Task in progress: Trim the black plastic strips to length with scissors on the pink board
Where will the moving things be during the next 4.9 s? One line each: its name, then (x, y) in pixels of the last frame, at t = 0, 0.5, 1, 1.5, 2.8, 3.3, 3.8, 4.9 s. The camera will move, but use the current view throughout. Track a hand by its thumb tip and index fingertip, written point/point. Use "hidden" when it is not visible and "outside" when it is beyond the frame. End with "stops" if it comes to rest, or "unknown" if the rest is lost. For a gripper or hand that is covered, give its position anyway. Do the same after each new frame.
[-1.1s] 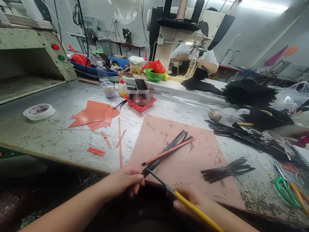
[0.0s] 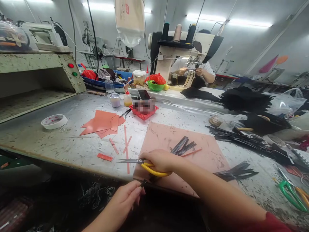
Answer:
scissors with yellow and green handles: (144, 164) (209, 143) (227, 155) (241, 154) hidden hidden hidden outside
long red template strip: (182, 155) hidden (264, 198) (294, 201) (242, 125) (204, 146) (187, 185) (294, 154)
long black plastic strip: (143, 184) (160, 157) hidden hidden (217, 148) (198, 142) (180, 173) (267, 152)
left hand: (144, 186)/(144, 197) (162, 159)/(165, 160) (195, 165)/(195, 161) (212, 166)/(204, 170) (150, 183)/(149, 184) unknown
right hand: (149, 166)/(140, 161) (184, 161)/(186, 135) (205, 163)/(207, 142) (219, 161)/(218, 142) unknown

